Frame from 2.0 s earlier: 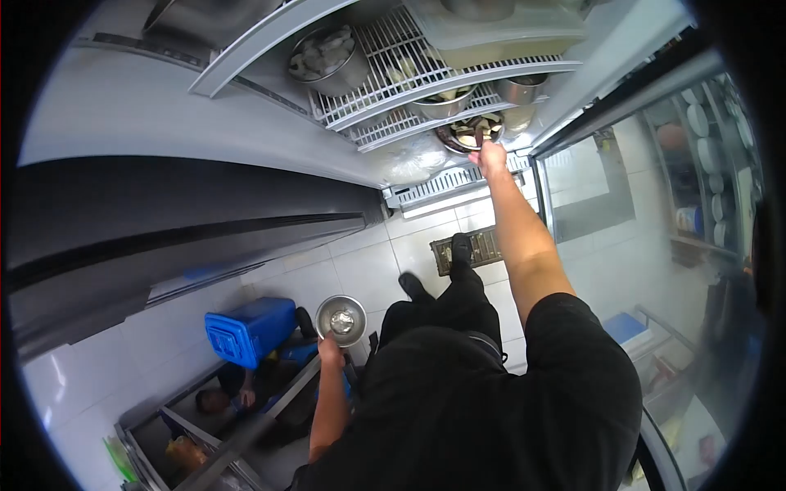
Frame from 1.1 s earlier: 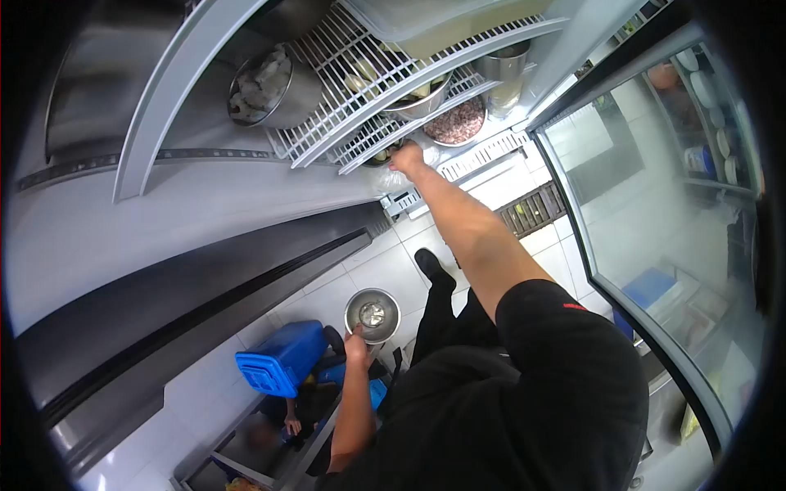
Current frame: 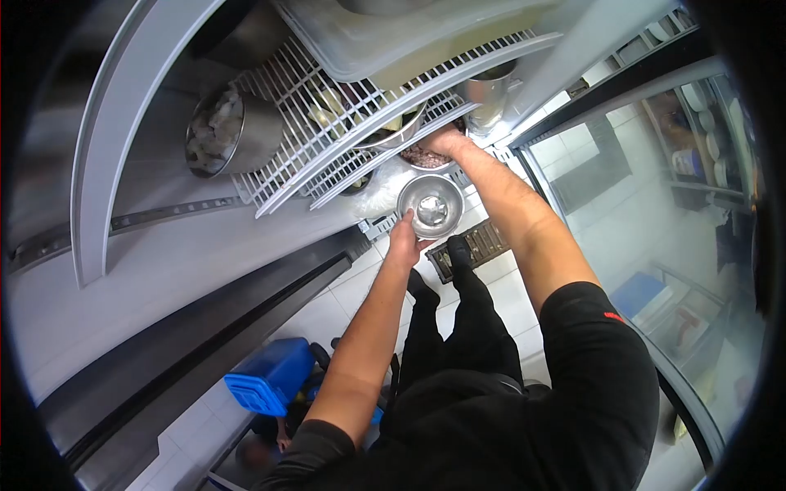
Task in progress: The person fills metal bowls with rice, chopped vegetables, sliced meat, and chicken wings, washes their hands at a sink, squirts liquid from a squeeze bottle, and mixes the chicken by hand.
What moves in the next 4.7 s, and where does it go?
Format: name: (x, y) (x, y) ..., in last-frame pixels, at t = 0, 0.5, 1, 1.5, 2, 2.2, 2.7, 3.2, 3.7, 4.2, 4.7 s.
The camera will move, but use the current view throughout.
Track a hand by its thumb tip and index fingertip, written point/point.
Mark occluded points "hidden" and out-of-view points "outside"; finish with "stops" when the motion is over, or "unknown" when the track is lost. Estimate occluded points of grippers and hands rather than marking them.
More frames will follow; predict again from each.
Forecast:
small steel bowl: (430, 206) (429, 195) (425, 200) (415, 212) (465, 273) (473, 304) (484, 298) (423, 367) (452, 379) (545, 180) (550, 86)
glass fridge door: (645, 227) (645, 227) (645, 227) (645, 227) (645, 227) (713, 180) hidden (635, 445) (492, 52) (492, 52) hidden
handful of diced meat: hidden (430, 202) (423, 201) (414, 215) (463, 274) (472, 306) (484, 300) (427, 365) (455, 379) (549, 181) (552, 88)
left hand: (411, 211)/(419, 212) (409, 193)/(420, 195) (406, 204)/(410, 204) (395, 213)/(401, 212) (453, 272)/(467, 265) (460, 301)/(467, 297) (478, 304)/(488, 294) (420, 375)/(426, 361) (453, 377)/(449, 365) (547, 201)/(538, 193) (558, 93)/(547, 94)
right hand: (415, 131)/(414, 121) (419, 192)/(414, 178) (426, 146)/(422, 134) (427, 136)/(425, 130) (518, 306)/(518, 298) (596, 368)/(597, 362) (650, 395)/(669, 381) (599, 429)/(603, 423) (652, 238)/(648, 224) (669, 226)/(668, 231) (642, 32)/(630, 24)

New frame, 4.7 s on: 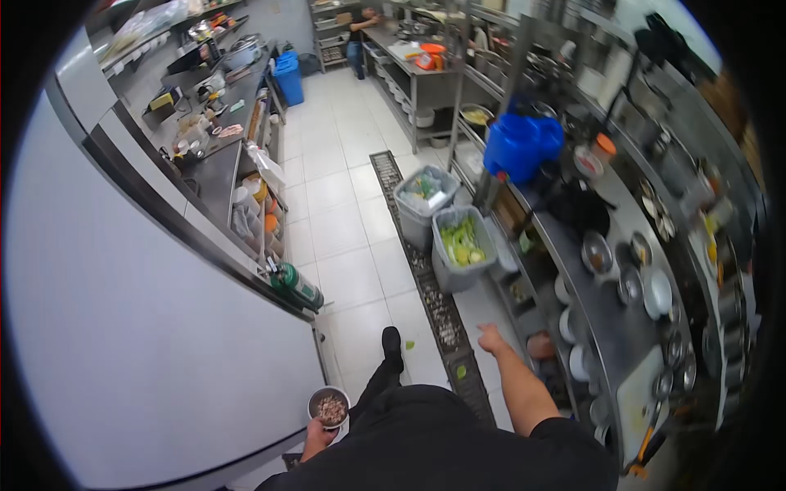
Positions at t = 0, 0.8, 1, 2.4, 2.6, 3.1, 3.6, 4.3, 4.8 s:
small steel bowl: (328, 409) (330, 176) (322, 149) (408, 31) (445, 35) hidden hidden hidden hidden
handful of diced meat: (329, 410) (330, 176) (323, 148) (406, 32) hidden hidden hidden hidden hidden
left hand: (325, 418)/(327, 412) (323, 178)/(325, 181) (315, 150)/(317, 154) (364, 42)/(367, 48) (361, 59)/(363, 64) (370, 45)/(371, 46) (398, 34)/(399, 34) (417, 47)/(422, 48) (402, 92)/(404, 100)
right hand: (483, 339)/(476, 328) (445, 227)/(446, 227) (421, 184)/(423, 187) (407, 35)/(408, 34) (444, 37)/(446, 37) (462, 46)/(466, 44) (411, 35)/(416, 32) (373, 69)/(378, 68) (318, 118)/(319, 118)

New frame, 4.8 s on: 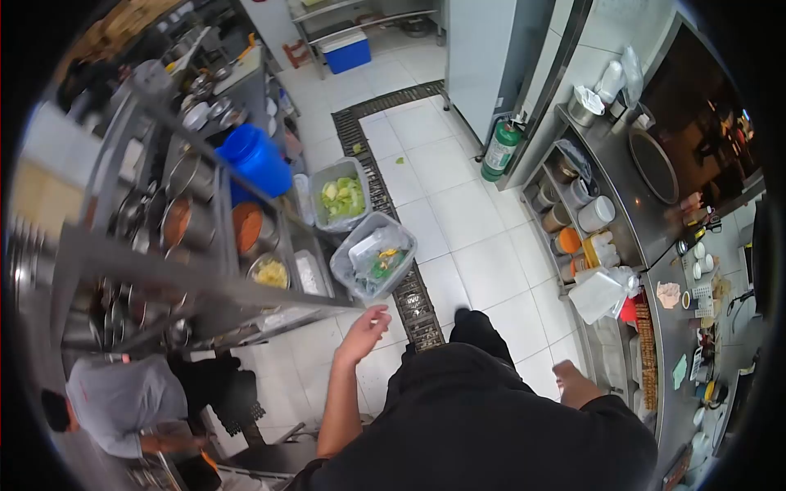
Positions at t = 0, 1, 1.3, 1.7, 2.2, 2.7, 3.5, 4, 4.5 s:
left hand: (387, 317)/(386, 309) (375, 175)/(376, 185) (341, 104)/(342, 111) (356, 58)/(356, 64) (347, 47)/(348, 50) (331, 11)/(330, 14) (416, 15)/(418, 19) unknown
right hand: (556, 372)/(555, 373) (473, 114)/(476, 116) (473, 93)/(475, 97) (434, 57)/(435, 58) (402, 2)/(403, 4) outside outside unknown

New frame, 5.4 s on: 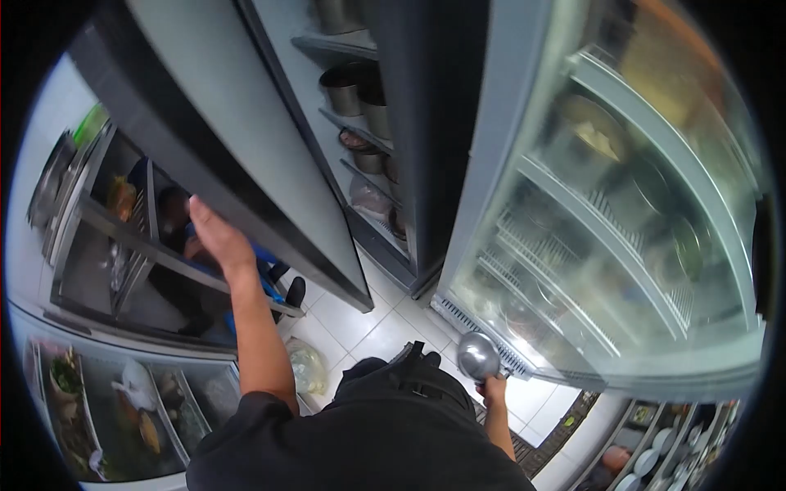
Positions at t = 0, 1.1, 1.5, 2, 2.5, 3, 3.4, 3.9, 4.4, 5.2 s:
steel mixing bowl: (478, 356) (352, 254) (341, 237) (358, 200) (366, 198) (367, 198) (365, 198) (368, 201) stops
solid dark fridge door: (233, 141) (203, 152) stops
handful of raw chicken pieces: hidden hidden hidden hidden hidden (384, 161) (360, 201) (371, 205) (370, 207) (368, 213)
left hand: (197, 201)/(210, 182) (332, 248)/(336, 248) (323, 240)/(325, 240) (345, 205)/(343, 208) (355, 198)/(354, 206) (348, 197)/(364, 202) (343, 197)/(366, 200) (345, 203)/(365, 205) stops
right hand: (486, 374)/(485, 371) (402, 262)/(410, 276) (368, 187)/(376, 176) (394, 154)/(407, 150) (393, 156)/(403, 155) (378, 168)/(388, 163) (361, 202)/(365, 199) (391, 153)/(401, 145) (389, 156)/(403, 154) (404, 151)/(411, 152)

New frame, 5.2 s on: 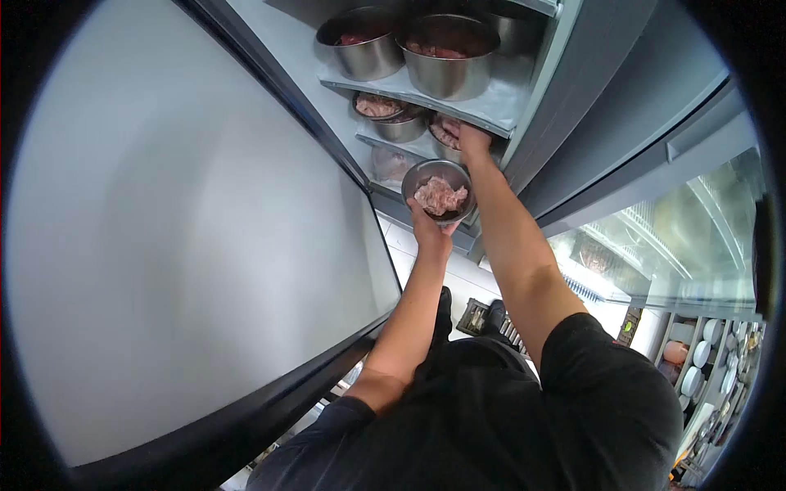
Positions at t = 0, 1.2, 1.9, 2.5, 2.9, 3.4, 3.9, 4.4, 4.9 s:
steel mixing bowl: (438, 191) (437, 191) (433, 188) (447, 216) (504, 278) (599, 345) (673, 374) (695, 355) (725, 313)
handful of raw chicken pieces: (438, 196) (437, 196) (427, 190) (444, 216) (496, 274) (600, 340) (676, 380) (693, 348) (724, 316)
left hand: (409, 199)/(427, 191) (406, 200)/(425, 192) (401, 200)/(422, 189) (415, 230)/(430, 216) (472, 268)/(486, 264) (601, 322)/(593, 326) (675, 361)/(672, 360) (701, 339)/(695, 338) (728, 302)/(723, 307)
right hand: (459, 110)/(461, 107) (461, 104)/(459, 101) (436, 168)/(440, 159) (439, 125)/(447, 123) (502, 284)/(493, 265) (603, 348)/(606, 331) (674, 390)/(686, 377) (688, 355)/(693, 346) (736, 325)/(738, 315)

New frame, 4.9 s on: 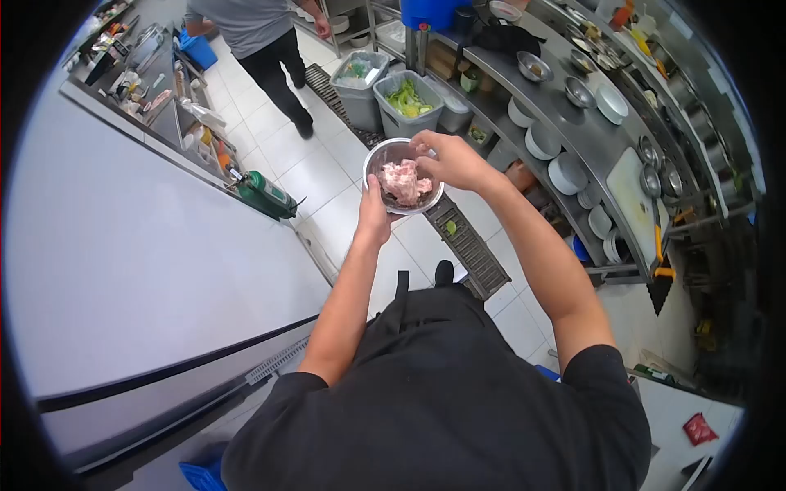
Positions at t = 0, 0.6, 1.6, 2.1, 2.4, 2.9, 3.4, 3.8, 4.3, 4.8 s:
steel mixing bowl: (403, 176) (376, 99) (314, 9) outside outside outside outside outside outside outside
handful of raw chicken pieces: (404, 182) (374, 89) (314, 8) outside outside outside outside outside outside outside
left hand: (370, 176)/(393, 174) (352, 98)/(370, 103) (298, 8)/(309, 10) outside outside outside outside outside outside outside
right hand: (420, 170)/(410, 149) (377, 90)/(374, 87) (320, 2)/(317, 2) outside outside outside outside outside outside outside

